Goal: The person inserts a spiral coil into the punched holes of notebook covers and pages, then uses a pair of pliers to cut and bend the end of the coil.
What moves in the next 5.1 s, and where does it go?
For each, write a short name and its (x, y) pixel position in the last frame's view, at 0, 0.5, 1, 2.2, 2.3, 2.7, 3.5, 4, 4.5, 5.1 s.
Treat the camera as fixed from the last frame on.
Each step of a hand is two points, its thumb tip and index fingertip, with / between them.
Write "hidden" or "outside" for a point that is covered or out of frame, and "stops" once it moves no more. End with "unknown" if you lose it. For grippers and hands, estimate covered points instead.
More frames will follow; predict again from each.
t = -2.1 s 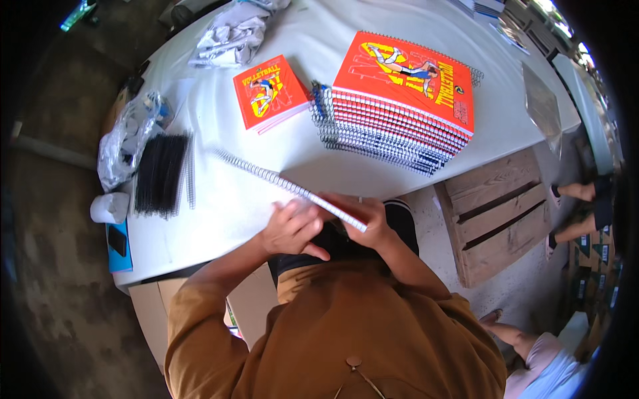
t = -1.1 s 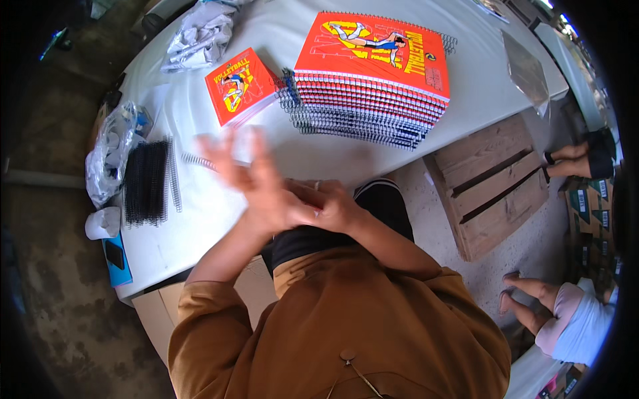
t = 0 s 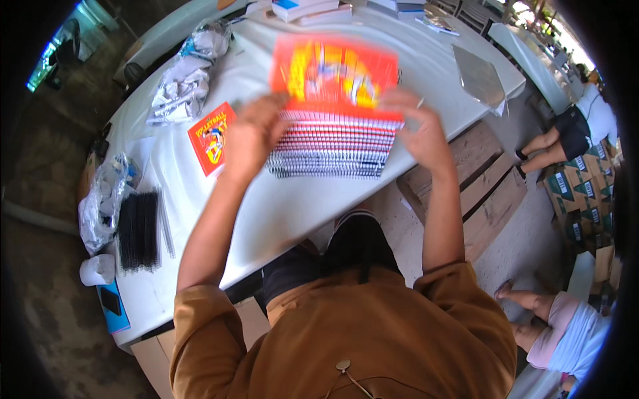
orange volleyball notebook: (334, 76) (333, 93) stops
orange volleyball notebook: (215, 137) (224, 135) (256, 225) (272, 206) (276, 202) (278, 202) (283, 201) (277, 211) (275, 217) (271, 221)
black spiral coil: hidden hidden hidden (166, 219) (162, 218) (200, 222) (209, 203) hidden hidden (200, 209)
left hand: (282, 115)/(280, 93) (233, 123)/(231, 114) (252, 265)/(255, 252) (167, 211)/(159, 213) (161, 211)/(156, 214) (210, 203)/(215, 212) (221, 203)/(217, 193) (219, 204)/(212, 193) (223, 212)/(211, 200) (251, 246)/(199, 217)
right hand: (399, 126)/(388, 103) (395, 131)/(407, 108) (277, 257)/(256, 241) (305, 198)/(289, 188) (309, 195)/(295, 184) unknown

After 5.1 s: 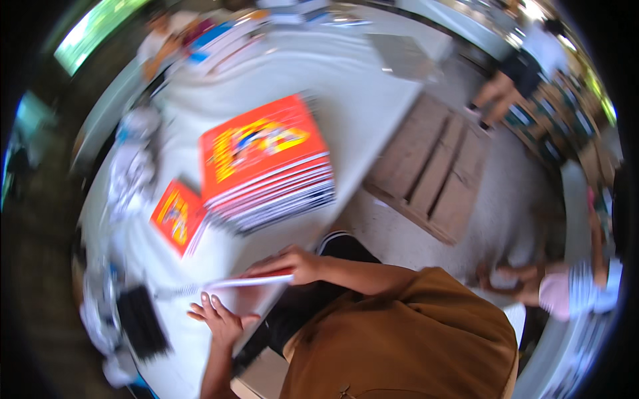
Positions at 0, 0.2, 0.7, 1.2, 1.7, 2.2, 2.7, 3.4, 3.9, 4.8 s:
orange volleyball notebook: (252, 281) (247, 290) (262, 292) (267, 287) (239, 290) (244, 296) (229, 286) (213, 244) (265, 138) (262, 138)
black spiral coil: (185, 291) (174, 301) (181, 309) (190, 302) (198, 299) (198, 300) (215, 281) (203, 199) (262, 101) (253, 107)
left hand: (244, 308)/(186, 299) (226, 312)/(173, 305) (250, 307)/(193, 301) (282, 323)/(233, 302) (262, 285)/(235, 276) (275, 296)/(212, 280) (296, 299)/(264, 274) (161, 282)/(117, 281) (257, 162)/(240, 142) (196, 253)/(191, 242)
right hand: (272, 280)/(253, 272) (270, 288)/(252, 280) (274, 290)/(256, 285) (279, 283)/(256, 281) (262, 285)/(244, 272) (269, 292)/(242, 285) (260, 284)/(248, 274) (279, 226)/(264, 200) (318, 148)/(343, 115) (314, 234)/(315, 211)

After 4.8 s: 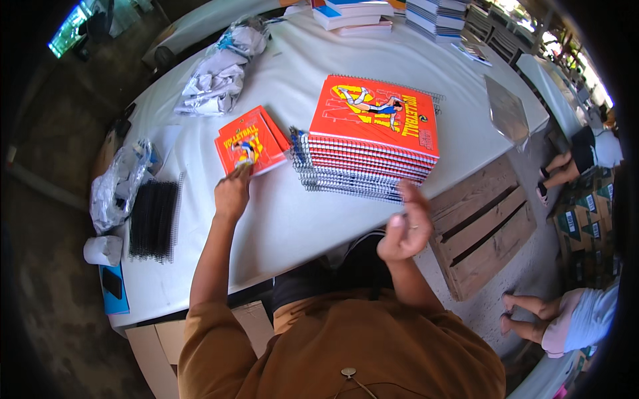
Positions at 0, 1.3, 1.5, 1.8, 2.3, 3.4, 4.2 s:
orange volleyball notebook: (249, 147) (302, 221) (307, 211) (306, 211) (311, 209) (311, 212) (309, 217)
black spiral coil: hidden (185, 216) (194, 215) (196, 218) (199, 208) (227, 220) (231, 208)
left hand: (246, 182)/(247, 169) (188, 240)/(179, 242) (196, 246)/(187, 246) (204, 243)/(191, 236) (201, 198)/(198, 199) (240, 189)/(244, 209) (248, 209)/(246, 185)
right hand: (387, 219)/(401, 199) (329, 213)/(322, 202) (336, 214)/(328, 199) (337, 211)/(330, 198) (342, 209)/(335, 196) (344, 217)/(335, 202) (339, 223)/(332, 209)

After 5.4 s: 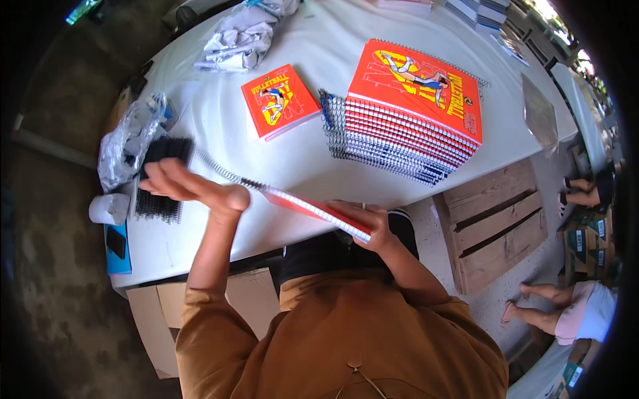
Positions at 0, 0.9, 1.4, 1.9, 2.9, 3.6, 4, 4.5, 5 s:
orange volleyball notebook: (315, 212) (315, 217) (320, 215) (300, 196) (297, 224) (305, 191) (293, 191) (296, 199) (388, 170)
black spiral coil: (225, 173) (245, 189) (258, 181) (283, 175) (245, 241) (285, 165) (289, 172) (294, 174) (404, 138)
left hand: (273, 210)/(199, 172) (325, 258)/(299, 214) (338, 249)/(319, 201) (348, 260)/(326, 198) (326, 91)/(320, 72) (355, 172)/(335, 168) (354, 246)/(333, 183) (352, 196)/(357, 177) (334, 146)/(328, 101)
right hand: (339, 219)/(331, 203) (333, 220)/(325, 200) (336, 220)/(324, 204) (327, 223)/(320, 198) (280, 238)/(275, 226) (349, 188)/(333, 189) (340, 199)/(324, 180) (337, 195)/(333, 192) (455, 172)/(461, 155)

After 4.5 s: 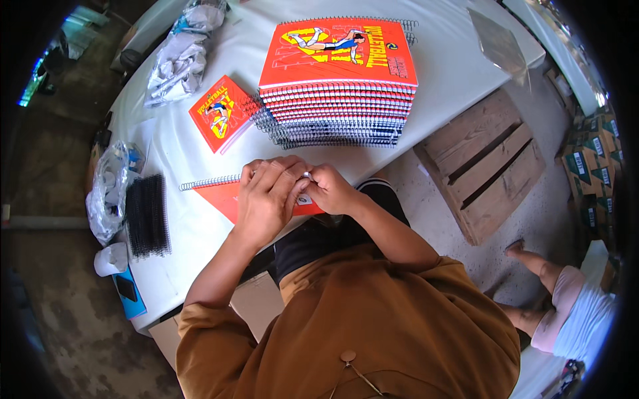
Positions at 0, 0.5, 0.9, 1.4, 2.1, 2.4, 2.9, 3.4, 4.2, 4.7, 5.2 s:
orange volleyball notebook: (258, 199) (309, 149) (340, 49) stops
orange volleyball notebook: (224, 112) (224, 112) (224, 112) (225, 109) (263, 183) (278, 181) (268, 179) (277, 172) (277, 178) (282, 181) (280, 189)
black spiral coil: (243, 179) (307, 112) (341, 81) stops
black spiral coil: hidden hidden hidden hidden hidden hidden (169, 206) (172, 191) (188, 199) (198, 194) (198, 190)
left hand: (304, 183)/(302, 163) (241, 146)/(220, 109) (272, 79)/(268, 71) (224, 116)/(216, 105) (222, 210)/(196, 191) (249, 203)/(245, 189) (177, 194)/(169, 198) (172, 186)/(174, 179) (209, 184)/(203, 180) (218, 189)/(211, 174) (237, 196)/(208, 167)
right hand: (294, 185)/(290, 183) (378, 126)/(367, 106) (410, 87)/(403, 62) (426, 119)/(445, 86) (297, 186)/(293, 177) (301, 179)/(297, 166) (304, 176)/(292, 160) (311, 167)/(301, 154) (314, 171)/(302, 160) (316, 179)/(301, 166) (318, 187)/(294, 175)

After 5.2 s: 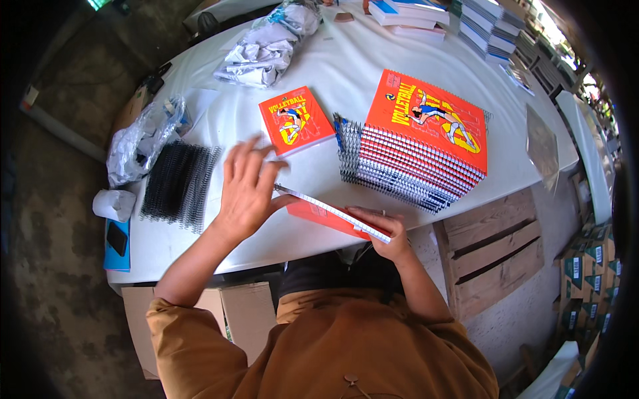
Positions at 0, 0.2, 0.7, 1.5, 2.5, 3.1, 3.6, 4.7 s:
orange volleyball notebook: (332, 215) (329, 222) (326, 237) (329, 241) (299, 208) (305, 227) (412, 56) (431, 114)
orange volleyball notebook: (297, 120) (297, 120) (297, 120) (297, 120) (297, 120) (297, 120) (297, 120) (290, 148)
black spiral coil: (255, 185) (251, 186) (239, 204) (283, 210) (310, 186) (320, 213) (447, 54) (445, 87)
left hand: (288, 206)/(276, 168) (310, 249)/(283, 200) (304, 231)/(262, 194) (319, 239)/(277, 190) (367, 237)/(364, 212) (369, 248)/(368, 223) (426, 97)/(406, 48) (286, 187)/(294, 173)
right hand: (364, 226)/(351, 208) (357, 230)/(349, 213) (342, 246)/(336, 232) (346, 242)/(338, 228) (331, 234)/(332, 213) (343, 238)/(340, 222) (474, 158)/(497, 150) (355, 232)/(359, 199)

